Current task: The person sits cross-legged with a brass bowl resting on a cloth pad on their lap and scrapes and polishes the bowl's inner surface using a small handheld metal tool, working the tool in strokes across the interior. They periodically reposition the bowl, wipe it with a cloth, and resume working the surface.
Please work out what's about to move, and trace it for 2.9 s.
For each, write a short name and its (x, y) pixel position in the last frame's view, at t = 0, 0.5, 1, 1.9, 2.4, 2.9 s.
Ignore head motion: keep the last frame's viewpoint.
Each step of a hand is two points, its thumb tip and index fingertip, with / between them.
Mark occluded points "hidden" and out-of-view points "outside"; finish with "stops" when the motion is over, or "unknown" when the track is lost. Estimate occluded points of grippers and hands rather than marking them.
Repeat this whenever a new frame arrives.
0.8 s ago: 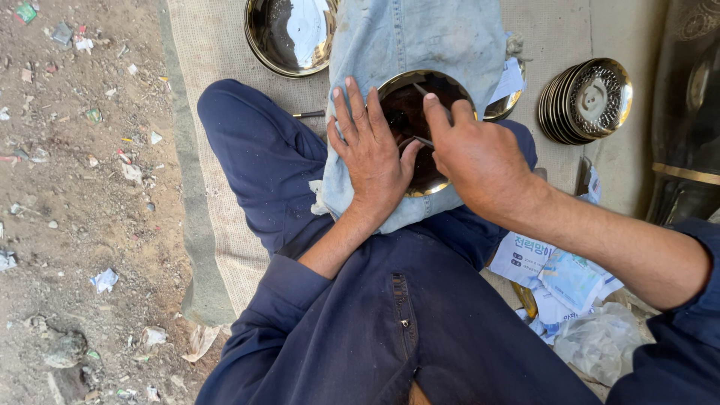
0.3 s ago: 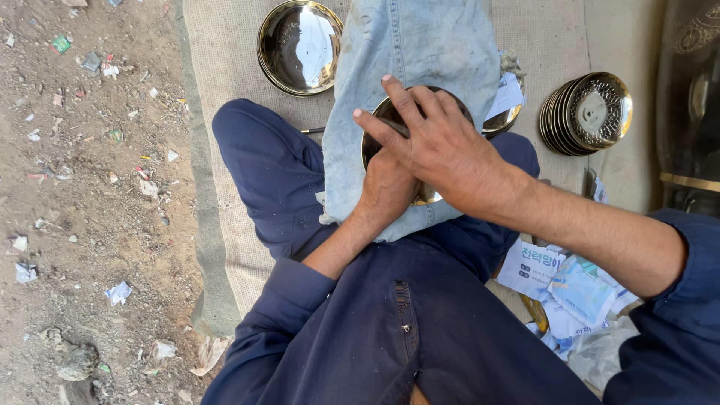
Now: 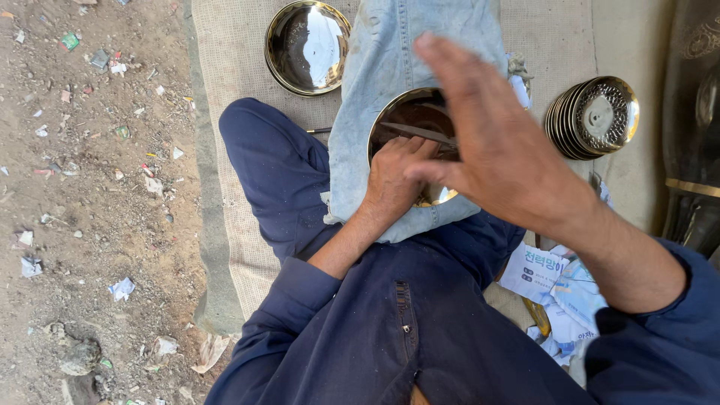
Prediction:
thin two-pronged metal tool: (420, 133) (426, 137) (410, 133) (430, 144) (441, 150) hidden
left hand: (428, 165)/(431, 152) (428, 162)/(432, 151) (425, 165)/(430, 159) (380, 123)/(370, 125) (377, 135)/(368, 148) (389, 105)/(372, 113)
right hand: (415, 181)/(429, 60) (530, 101)/(545, 36) (436, 150)/(425, 115) (445, 135)/(397, 113) (444, 163)/(448, 98) (429, 136)/(406, 98)

